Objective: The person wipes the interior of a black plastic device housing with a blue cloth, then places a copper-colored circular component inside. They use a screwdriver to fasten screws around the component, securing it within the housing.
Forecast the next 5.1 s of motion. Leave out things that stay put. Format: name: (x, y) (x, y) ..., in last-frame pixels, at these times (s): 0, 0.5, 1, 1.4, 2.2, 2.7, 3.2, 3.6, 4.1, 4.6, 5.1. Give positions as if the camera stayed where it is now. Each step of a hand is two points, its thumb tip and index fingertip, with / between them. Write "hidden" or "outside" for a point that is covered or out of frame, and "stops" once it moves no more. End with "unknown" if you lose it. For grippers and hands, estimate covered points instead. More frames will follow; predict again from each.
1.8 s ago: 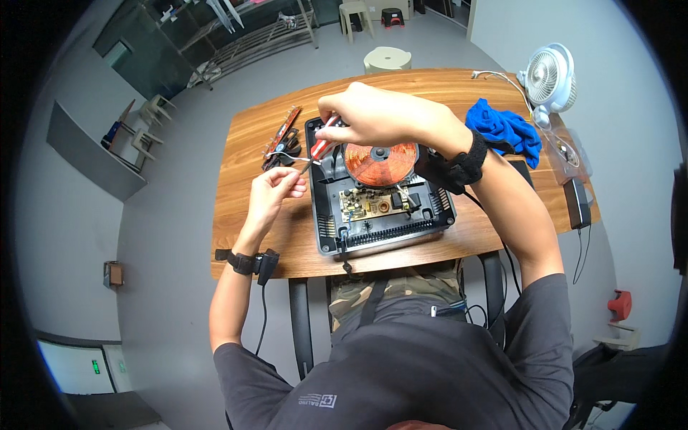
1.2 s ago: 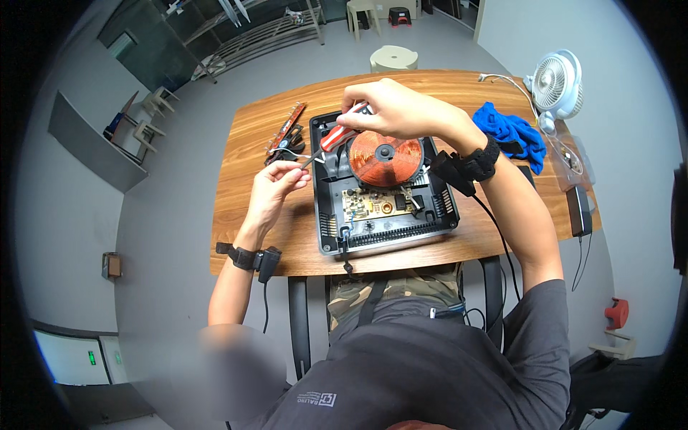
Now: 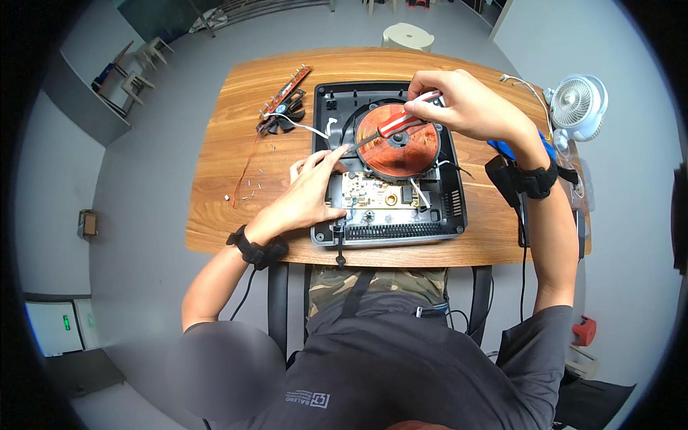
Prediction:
red and white handled screwdriver: (392, 126) (377, 140) (364, 146) (361, 147) (347, 153) (345, 159) (347, 159) hidden hidden hidden (353, 144)
small metal screw: (346, 152) (343, 169) (341, 170) (340, 171) hidden hidden hidden hidden hidden hidden hidden
left hand: (341, 213)/(346, 147) (344, 212)/(346, 147) (343, 212)/(345, 151) (344, 211)/(345, 151) (343, 211)/(340, 157) (341, 210)/(340, 157) (341, 210)/(338, 158) (340, 212)/(342, 160) (341, 215)/(340, 164) (339, 217)/(342, 173) (341, 214)/(342, 158)
right hand: (408, 109)/(416, 101) (386, 130)/(396, 115) (370, 139)/(378, 122) (363, 138)/(373, 123) (343, 143)/(347, 121) (335, 143)/(343, 116) (345, 149)/(337, 112) (339, 133)/(341, 120) (347, 139)/(349, 118) (361, 136)/(344, 119) (345, 134)/(343, 108)

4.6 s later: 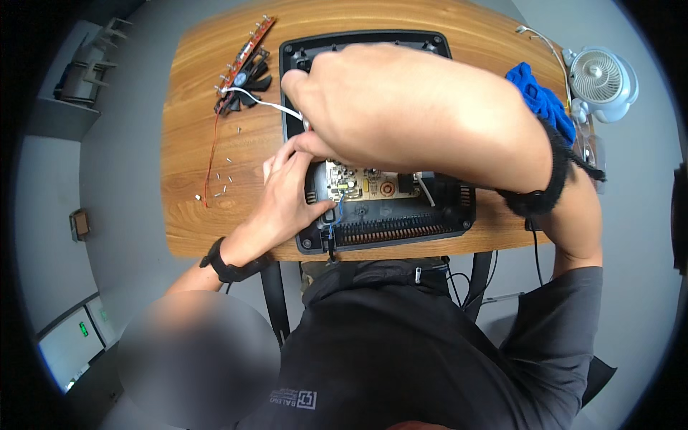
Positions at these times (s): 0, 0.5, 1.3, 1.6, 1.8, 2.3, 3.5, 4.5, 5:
red and white handled screwdriver: hidden (335, 157) (325, 183) (332, 181) (326, 181) (333, 176) (324, 211) (333, 177) (335, 178)
left hand: (326, 205)/(324, 155) (327, 201)/(323, 138) (328, 192)/(318, 129) (329, 191)/(323, 127) (330, 192)/(321, 129) (331, 193)/(320, 129) (345, 185)/(342, 124) (337, 188)/(331, 128) (336, 188)/(330, 124)
right hand: (344, 129)/(317, 105) (320, 139)/(312, 96) (297, 128)/(302, 100) (315, 123)/(310, 79) (305, 133)/(312, 97) (309, 125)/(320, 93) (348, 138)/(363, 113) (336, 146)/(359, 121) (357, 122)/(374, 98)

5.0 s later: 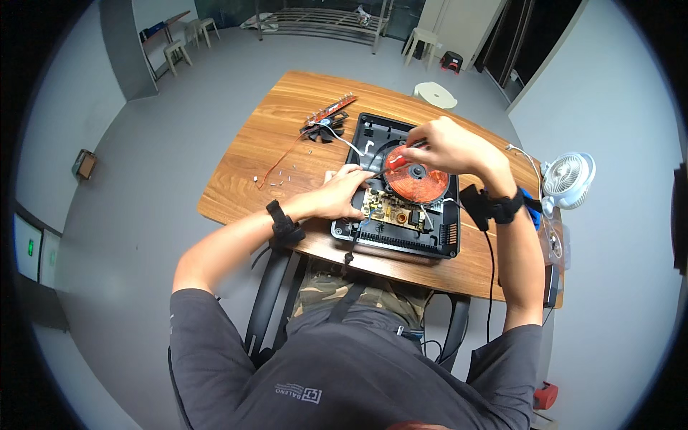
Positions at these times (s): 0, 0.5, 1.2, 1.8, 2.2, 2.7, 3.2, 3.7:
red and white handled screwdriver: (398, 162) (499, 179) (494, 209) (476, 223) stops
round copper coil: (417, 172) (417, 172) (417, 172) (418, 172) (415, 171) (415, 172) (416, 174) (403, 193)
left hand: (361, 220)/(373, 174) (360, 219)/(375, 179) (382, 208)/(388, 186) (383, 175)/(382, 165) (385, 165)/(377, 147) (386, 168)/(379, 151) (388, 172)/(381, 163) (372, 196)/(364, 195)
right hand: (407, 154)/(415, 150) (510, 182)/(512, 182) (494, 211)/(499, 213) (467, 226)/(480, 232) (462, 185)/(464, 181) (449, 182)/(446, 168) (450, 181)/(446, 171) (435, 189)/(433, 178)

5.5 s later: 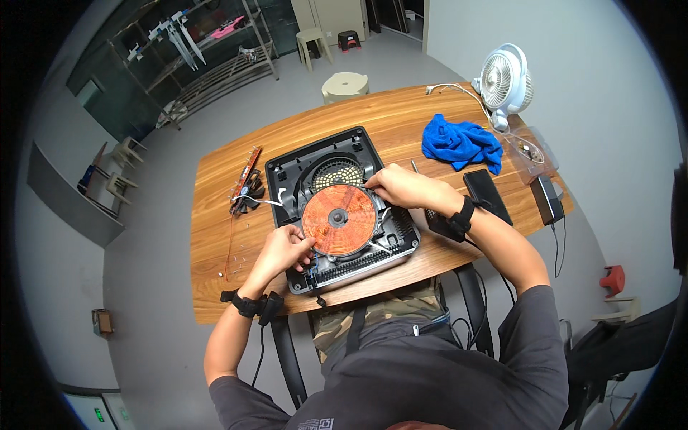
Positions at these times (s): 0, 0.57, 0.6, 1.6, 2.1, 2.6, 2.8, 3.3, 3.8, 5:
red and white handled screwdriver: (417, 171) (417, 171) (417, 171) (417, 171) (417, 171) (429, 191) (425, 191) (422, 192) (382, 176) (365, 209)
left hand: (313, 239)/(304, 244) (314, 241)/(304, 246) (314, 241)/(304, 246) (250, 237)/(251, 235) (232, 248)/(232, 242) (246, 243)/(247, 237) (246, 241)/(247, 236) (246, 230)/(248, 226) (287, 210)/(290, 208) (310, 213)/(314, 209)
right hand: (376, 191)/(369, 189) (372, 194)/(370, 193) (372, 195)/(370, 194) (382, 195)/(371, 185) (424, 180)/(435, 174) (425, 196)/(437, 182) (424, 197)/(434, 185) (422, 198)/(431, 189) (399, 185)/(400, 170) (384, 213)/(379, 194)

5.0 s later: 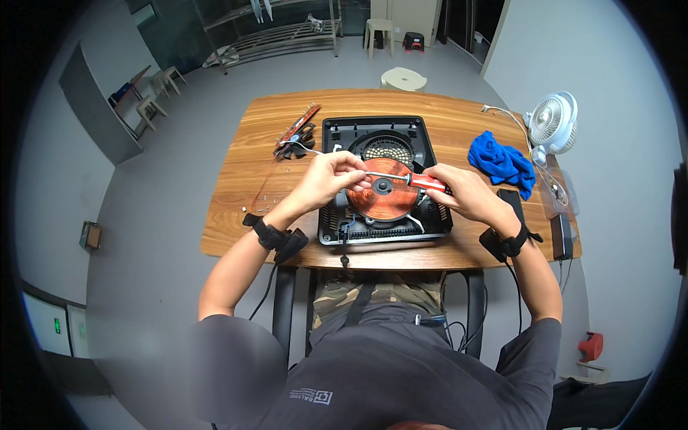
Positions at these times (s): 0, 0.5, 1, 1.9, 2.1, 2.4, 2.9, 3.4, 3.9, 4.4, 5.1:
red and white handled screwdriver: (420, 181) (423, 183) (418, 190) (463, 151) (472, 152) (470, 145) (455, 138) (444, 138) (432, 136) stops
small metal screw: (364, 173) (363, 175) (373, 187) (410, 153) (424, 163) (423, 161) (417, 161) (416, 164) (412, 163) hidden hidden
left hand: (362, 172)/(365, 171) (357, 173)/(364, 172) (368, 189)/(372, 186) (379, 197)/(380, 159) (390, 222)/(403, 176) (391, 234)/(410, 184) stops
right hand: (430, 193)/(429, 176) (430, 195)/(429, 178) (434, 203)/(433, 188) (472, 163)/(475, 151) (478, 163)/(479, 150) (469, 160)/(473, 147) (455, 154)/(455, 142) (447, 153)/(449, 141) (437, 153)/(435, 138) stops

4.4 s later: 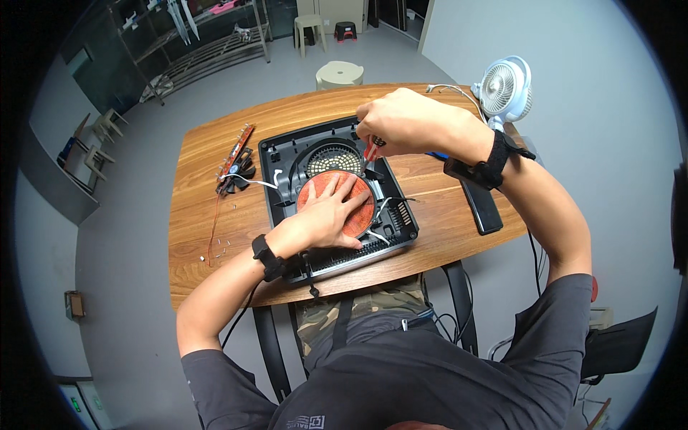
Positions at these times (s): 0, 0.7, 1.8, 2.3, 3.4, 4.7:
right hand: (380, 154)/(376, 138) (380, 156)/(376, 137) (357, 129)/(359, 121) (353, 129)/(374, 130) (349, 129)/(343, 107) (361, 134)/(356, 120)

